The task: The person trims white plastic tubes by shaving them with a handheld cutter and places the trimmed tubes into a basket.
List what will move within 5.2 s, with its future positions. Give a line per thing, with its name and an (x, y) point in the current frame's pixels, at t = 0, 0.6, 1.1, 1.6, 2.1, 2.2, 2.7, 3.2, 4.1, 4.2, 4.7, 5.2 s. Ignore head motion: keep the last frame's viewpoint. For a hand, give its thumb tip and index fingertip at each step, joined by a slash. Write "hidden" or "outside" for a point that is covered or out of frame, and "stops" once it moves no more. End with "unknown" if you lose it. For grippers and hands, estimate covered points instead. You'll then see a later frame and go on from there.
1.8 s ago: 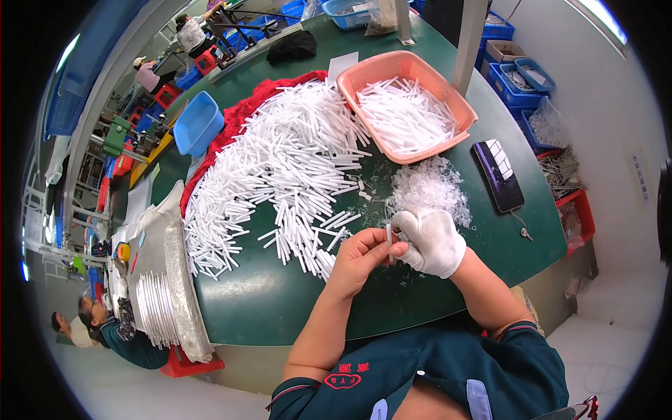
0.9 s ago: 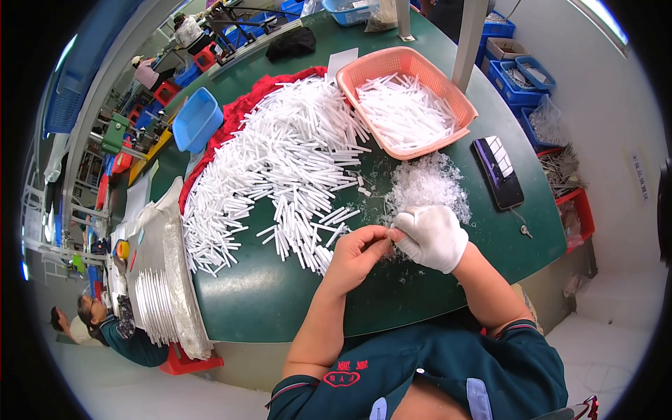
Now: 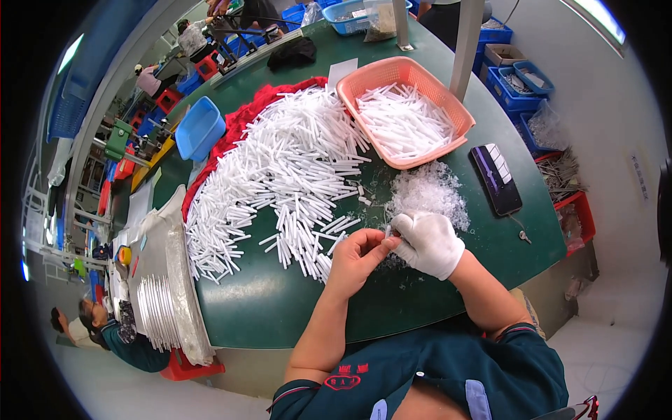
red-handled cutter: (397, 233) (415, 230) (440, 181) (406, 238) (394, 243) (398, 234) (401, 225) (399, 226) (422, 231) (420, 232) (393, 231) (396, 236)
white plastic tube: (387, 233) (381, 229) (407, 143) hidden hidden hidden hidden hidden hidden hidden hidden hidden
white plastic tube: hidden hidden hidden (355, 224) (353, 231) (354, 228) (353, 230) (367, 230) (390, 220) (388, 222) (375, 234) (382, 238)
left hand: (389, 243)/(388, 241) (380, 239)/(377, 232) (333, 221)/(330, 218) (348, 230)/(352, 219) (344, 233)/(350, 221) (343, 233)/(349, 221) (342, 237)/(347, 226) (367, 234)/(372, 224) (371, 241)/(373, 232) (374, 241)/(376, 229) (377, 239)/(375, 231) (374, 244)/(377, 233)
right hand: (392, 243)/(401, 231) (398, 227)/(400, 235) (411, 141)/(414, 150) (390, 242)/(394, 238) (378, 245)/(386, 241) (381, 239)/(388, 234) (386, 229)/(393, 225) (387, 231)/(393, 225) (408, 209)/(407, 211) (405, 210)/(405, 214) (387, 235)/(392, 233) (383, 242)/(397, 238)

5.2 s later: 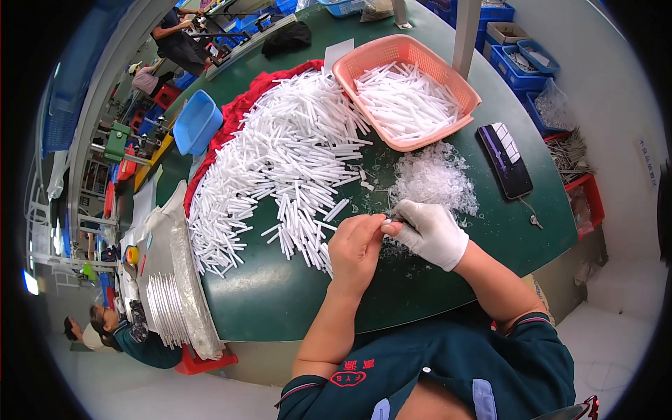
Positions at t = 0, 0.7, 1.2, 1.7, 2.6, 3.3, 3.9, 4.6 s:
red-handled cutter: (401, 220) (401, 221) (405, 215) (440, 177) (408, 209) (400, 223) (400, 222) (408, 213)
white plastic tube: hidden hidden hidden hidden (362, 221) (374, 232) (385, 221) (384, 213)
left hand: (379, 229)/(381, 217) (379, 231)/(382, 219) (381, 226)/(378, 216) (331, 217)/(329, 206) (365, 226)/(362, 209) (370, 223)/(377, 217) (385, 228)/(384, 204) (390, 231)/(378, 202)
right hand: (387, 227)/(403, 222) (389, 226)/(410, 224) (390, 227)/(404, 223) (420, 138)/(418, 151) (391, 220)/(399, 215) (387, 232)/(389, 226) (386, 229)/(388, 222) (387, 222)/(389, 215)

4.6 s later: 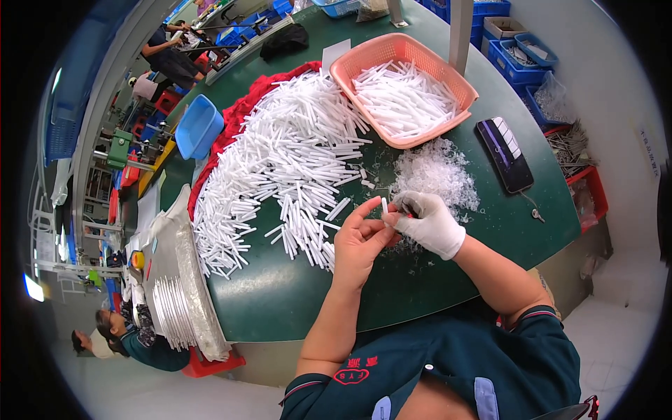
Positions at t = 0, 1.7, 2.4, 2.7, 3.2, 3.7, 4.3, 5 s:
red-handled cutter: (410, 210) (403, 210) (403, 213) (404, 214) (404, 214) (402, 214) (429, 219) (422, 216)
left hand: (391, 228)/(380, 200) (361, 219)/(359, 215) (370, 223)/(365, 217) unknown
right hand: (388, 219)/(390, 212) (395, 219)/(403, 211) (392, 222)/(402, 220) (391, 224)/(403, 219) (391, 223)/(403, 220) (392, 223)/(408, 221) (398, 207)/(404, 209) (393, 199)/(401, 202)

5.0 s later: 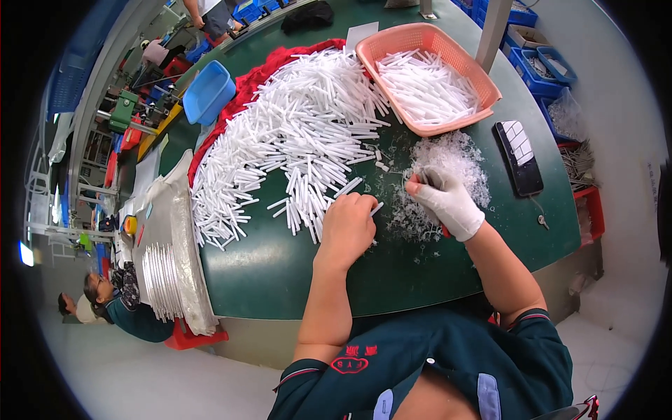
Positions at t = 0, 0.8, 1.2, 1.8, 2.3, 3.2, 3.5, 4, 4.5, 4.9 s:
red-handled cutter: (435, 206) (425, 192) (426, 200) (451, 202) (429, 192) (471, 188) (461, 167) (407, 200) (408, 201) (426, 199)
white plastic tube: (375, 210) (400, 206) (403, 206) (396, 209) (398, 208) (396, 212) (391, 211) (394, 210) stops
left hand: (365, 216)/(372, 207) (397, 212)/(395, 200) (403, 218)/(400, 200) (394, 220)/(397, 210) (397, 217)/(401, 208) (395, 213)/(404, 216) (391, 210)/(399, 212) (393, 211)/(400, 209) (394, 212)/(402, 209) (396, 218)/(402, 210)
right hand: (408, 185)/(415, 189) (402, 200)/(405, 199) (407, 199)/(411, 199) (430, 176)/(436, 180) (407, 200)/(412, 194) (467, 146)/(470, 150) (443, 160)/(452, 161) (404, 208)/(412, 197) (405, 206)/(415, 198) (406, 208)/(423, 207)

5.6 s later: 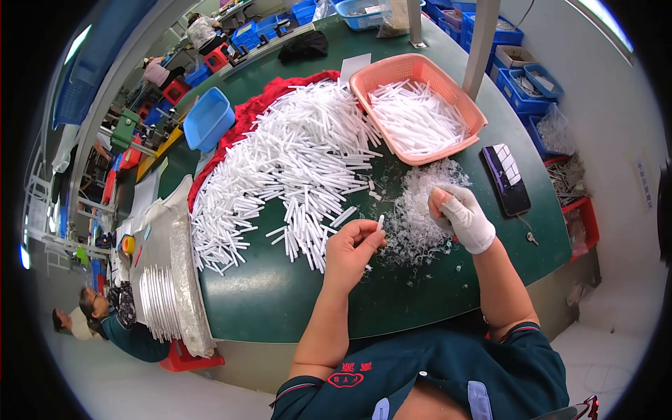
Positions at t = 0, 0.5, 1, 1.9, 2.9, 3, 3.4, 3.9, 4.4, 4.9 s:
red-handled cutter: (448, 220) (401, 226) (400, 227) (420, 216) (438, 230) (438, 230) (436, 231) (421, 240) (423, 233) (432, 227)
white plastic tube: (379, 226) (387, 229) (389, 228) (385, 229) (396, 222) (396, 222) (391, 221) (388, 219) (388, 230) (394, 234)
left hand: (380, 234)/(380, 228) (386, 240)/(391, 230) (388, 242)/(392, 229) (386, 241)/(386, 228) (386, 240)/(384, 228) (386, 239)/(385, 228) (381, 234)/(382, 228) (387, 231)/(384, 215) (389, 234)/(396, 232) (395, 237)/(404, 237)
right hand: (431, 195)/(436, 216) (393, 234)/(406, 225) (393, 232)/(409, 226) (407, 227)/(408, 221) (412, 205)/(414, 206) (411, 205)/(413, 206) (408, 207)/(412, 213) (405, 207)/(407, 216) (398, 223)/(394, 218) (416, 201)/(417, 203)

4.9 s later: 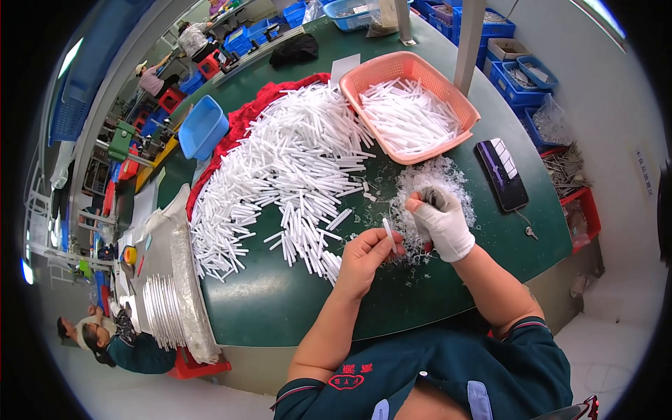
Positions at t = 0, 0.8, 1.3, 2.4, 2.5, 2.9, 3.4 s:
red-handled cutter: (427, 226) (428, 159) (417, 206) (394, 225) stops
white plastic tube: (390, 235) (388, 163) hidden hidden hidden hidden hidden
white plastic tube: (339, 219) (339, 219) (341, 219) (382, 227) stops
left hand: (390, 238)/(400, 238) (337, 216)/(338, 211) (340, 226)/(340, 215) (372, 234)/(377, 222) stops
right hand: (410, 201)/(411, 202) (400, 160)/(409, 164) (397, 209)/(401, 196) (383, 235)/(403, 226) stops

